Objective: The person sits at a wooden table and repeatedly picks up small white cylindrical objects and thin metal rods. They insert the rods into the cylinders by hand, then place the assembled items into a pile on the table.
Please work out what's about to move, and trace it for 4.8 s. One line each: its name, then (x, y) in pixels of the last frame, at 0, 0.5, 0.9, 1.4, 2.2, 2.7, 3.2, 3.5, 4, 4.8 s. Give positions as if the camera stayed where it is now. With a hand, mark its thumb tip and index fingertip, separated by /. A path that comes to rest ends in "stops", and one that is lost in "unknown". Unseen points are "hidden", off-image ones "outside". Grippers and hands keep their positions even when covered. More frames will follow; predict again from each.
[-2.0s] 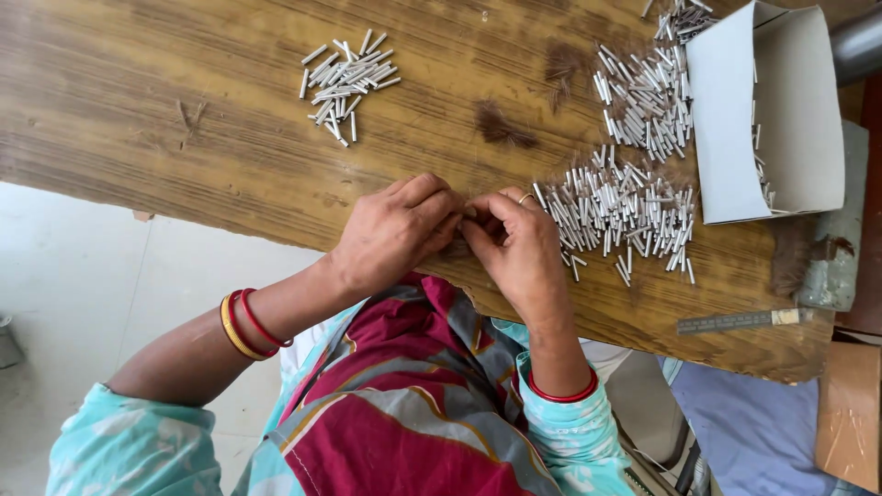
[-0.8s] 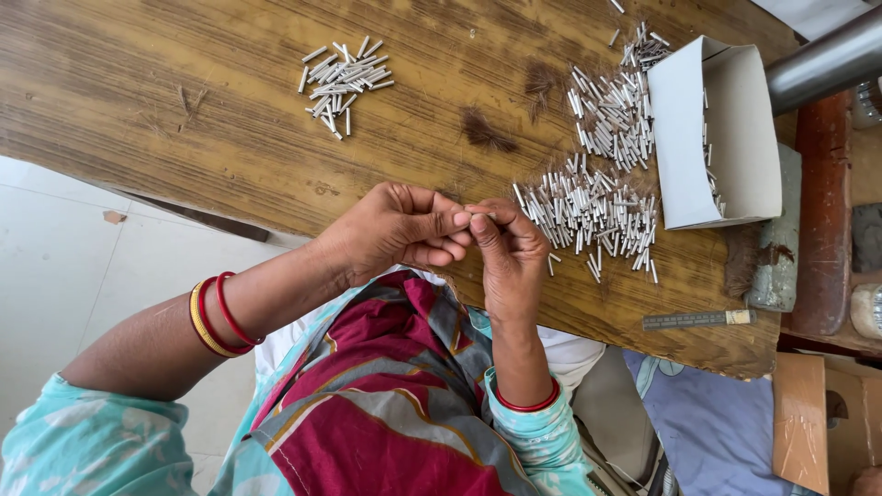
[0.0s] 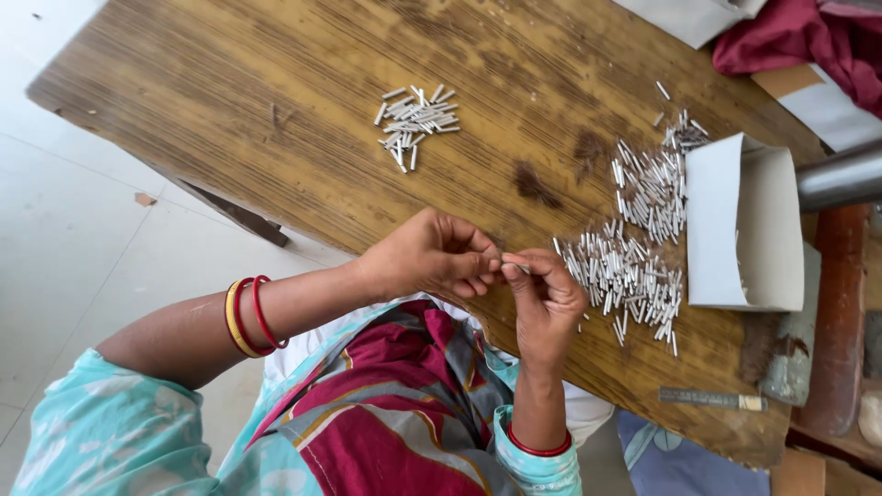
small tuft of brown bristles: (515, 266) (546, 263) (547, 265) (551, 263) (531, 265) (531, 262) (514, 259) (519, 265) (523, 264) hidden
small silver-white tube: hidden hidden hidden (519, 259) (514, 261) (515, 262) (499, 263) (506, 259) (515, 265) hidden
left hand: (484, 249)/(488, 254) (398, 83)/(393, 84) (506, 260)/(520, 264) (509, 268)/(532, 235) (486, 277)/(536, 227) (492, 280)/(538, 228) (494, 259)/(531, 217) (500, 263)/(514, 251) (506, 259)/(528, 239) (470, 284)/(490, 242)
right hand: (506, 266)/(511, 259) (541, 263)/(538, 260) (538, 268)/(541, 262) (540, 261)/(536, 259) (518, 264)/(520, 257) (529, 266)/(534, 250) (524, 265)/(525, 252) (516, 271)/(535, 264) (524, 272)/(549, 267) (565, 264)/(580, 245)

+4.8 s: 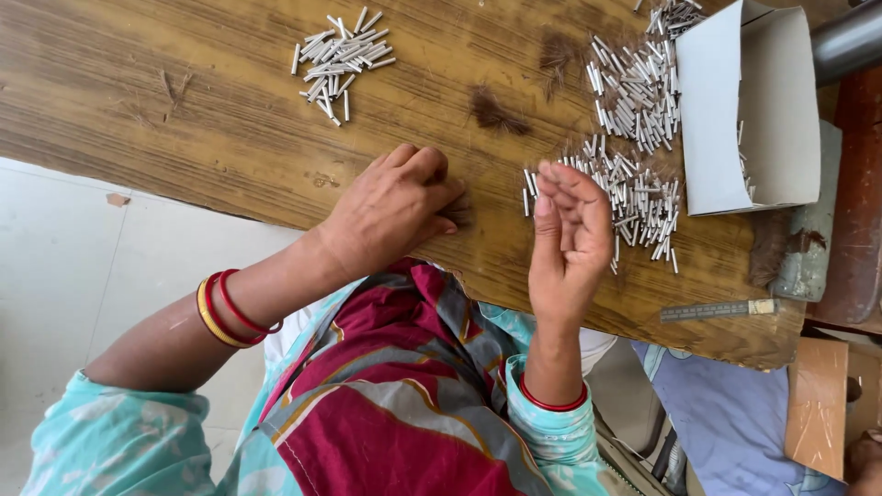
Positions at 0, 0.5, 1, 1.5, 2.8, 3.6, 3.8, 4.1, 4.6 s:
small tuft of brown bristles: hidden hidden hidden hidden (484, 197) (488, 198) (489, 207) (509, 201) (497, 194)
flat pile of brown bristles: (456, 211) (454, 227) (453, 228) (456, 237) hidden hidden hidden (448, 207) (448, 207)
left hand: (444, 237)/(459, 186) (457, 226)/(459, 148) (450, 210)/(462, 185) (446, 232)/(454, 215) (459, 198)/(472, 207) (453, 196)/(465, 203) (458, 201)/(469, 210) (405, 61)/(400, 57) outside
right hand: (542, 200)/(558, 175) (606, 218)/(573, 143) (494, 206)/(495, 178) (466, 227)/(470, 204) (481, 207)/(483, 191) (497, 213)/(512, 174) (473, 213)/(479, 195) (500, 202)/(500, 199) (490, 200)/(488, 194)

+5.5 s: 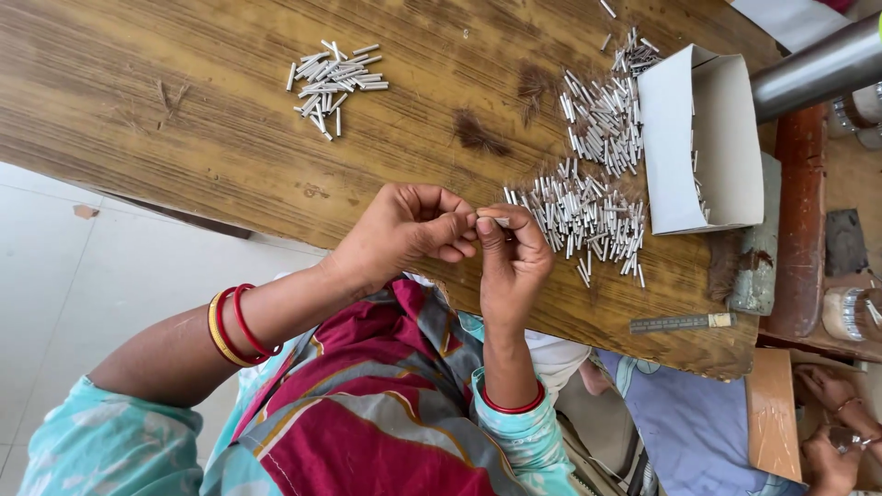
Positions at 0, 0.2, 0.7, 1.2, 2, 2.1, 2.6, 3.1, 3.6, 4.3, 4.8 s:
small tuft of brown bristles: (496, 220) (509, 217) (497, 216) (485, 223) (490, 209) (470, 209) (480, 224) (495, 220) hidden hidden hidden
flat pile of brown bristles: (439, 221) (439, 221) (439, 221) (439, 221) (439, 221) (439, 221) (439, 221) (440, 224) (441, 226) (437, 238) (434, 248)
left hand: (460, 220)/(471, 223) (457, 229)/(476, 198) (454, 236)/(483, 172) (441, 245)/(483, 180) (452, 230)/(474, 170) (451, 221)/(473, 180) (455, 220)/(460, 211) (440, 247)/(498, 191) (437, 249)/(449, 211) (392, 195)/(425, 148) (426, 237)/(438, 228)
right hand: (482, 221)/(485, 218) (494, 216)/(492, 215) (487, 216)/(484, 215) (469, 225)/(474, 216) (484, 221)/(483, 205) (482, 224)/(485, 210) (475, 230)/(497, 219) (492, 226)/(519, 219) (537, 215)/(551, 189) (553, 226)/(520, 160) (452, 235)/(453, 209)

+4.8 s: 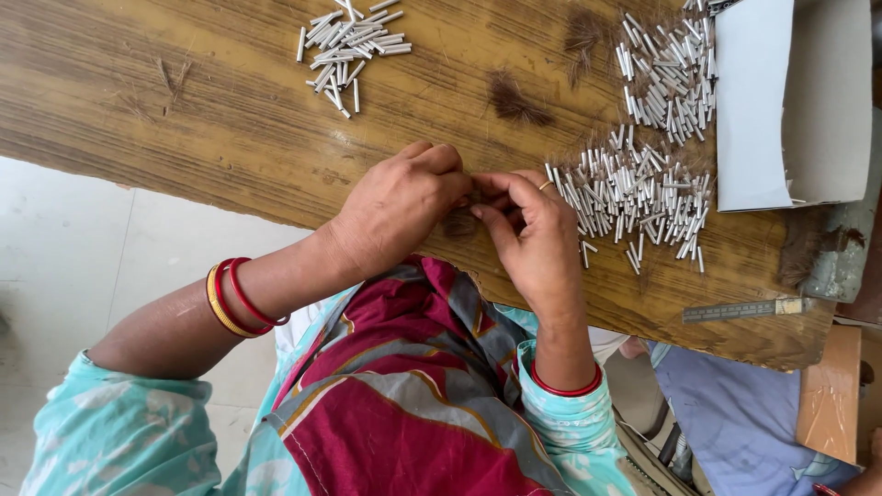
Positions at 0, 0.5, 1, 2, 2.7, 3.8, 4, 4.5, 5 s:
small tuft of brown bristles: hidden hidden (483, 194) (507, 176) (506, 191) (546, 191) (539, 195) (541, 196) (525, 195)
flat pile of brown bristles: (459, 220) (476, 224) (434, 208) stops
left hand: (451, 207)/(464, 198) (462, 214)/(472, 188) (466, 207)/(469, 185) (473, 178)/(486, 188) (472, 186)/(483, 194) (485, 176)/(504, 171) (488, 192)/(504, 194) (481, 212)/(508, 154) (474, 217)/(500, 141)
right hand: (480, 205)/(482, 176) (477, 210)/(483, 188) (478, 208)/(485, 188) (499, 186)/(498, 176) (486, 199)/(493, 175) (537, 195)/(538, 187) (528, 200)/(532, 189) (527, 192)/(526, 190) (511, 196)/(510, 189)

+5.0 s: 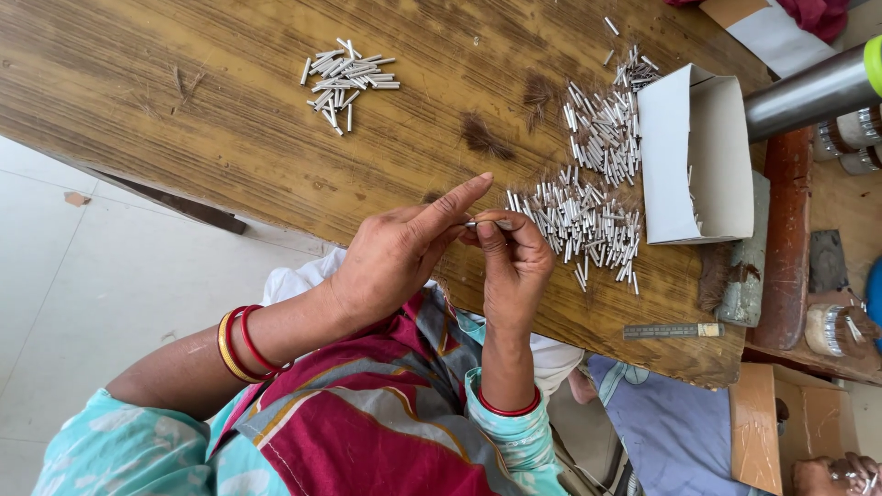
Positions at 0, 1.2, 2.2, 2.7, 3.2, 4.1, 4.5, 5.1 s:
small tuft of brown bristles: (498, 223) (479, 214) (509, 216) (479, 229) (482, 232) (486, 230) (541, 217) hidden
small silver-white tube: (471, 223) (459, 227) (491, 225) (469, 225) (472, 226) (470, 233) hidden hidden
left hand: (456, 238)/(481, 173) (459, 221)/(472, 178) (441, 202)/(445, 190) (457, 227)/(462, 211) (454, 231)/(465, 213) (456, 234)/(466, 225) (434, 251)/(455, 177) (419, 206)/(424, 156)
right hand: (486, 223)/(484, 219) (476, 224)/(476, 220) (504, 219)/(499, 213) (473, 234)/(484, 218) (478, 235)/(500, 223) (480, 237)/(509, 225) (526, 223)/(546, 210) (540, 233)/(523, 175)

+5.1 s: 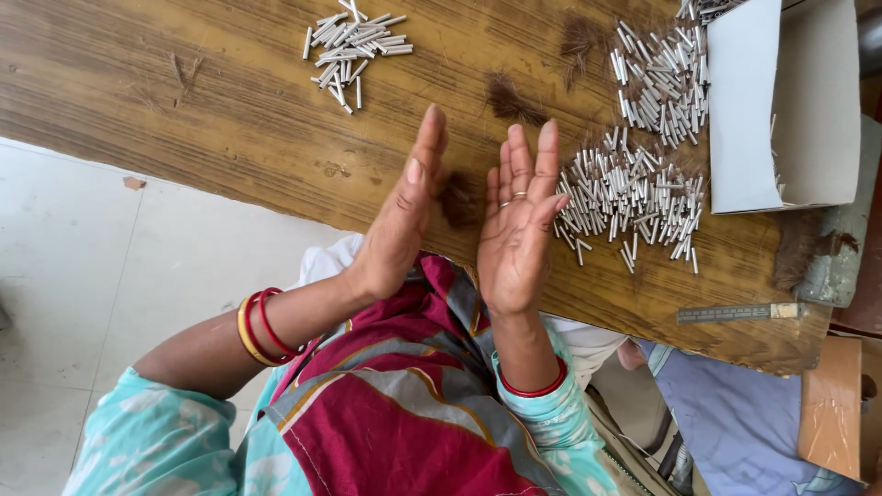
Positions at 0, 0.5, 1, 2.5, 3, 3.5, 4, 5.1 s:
flat pile of brown bristles: (459, 200) (441, 209) (453, 195) (463, 209) (453, 205) (458, 200) (464, 213) (458, 208)
left hand: (425, 174)/(433, 112) (426, 240)/(437, 159) (428, 222)/(435, 160) (454, 207)/(459, 194) (429, 225)/(448, 175) (388, 163)/(429, 106) (463, 212)/(470, 191) (450, 173)/(461, 134)
right hand: (571, 200)/(553, 128) (441, 220)/(452, 161) (533, 193)/(537, 132) (505, 202)/(510, 148) (456, 231)/(475, 164) (568, 181)/(541, 111) (599, 211)/(560, 135) (588, 192)/(551, 117)

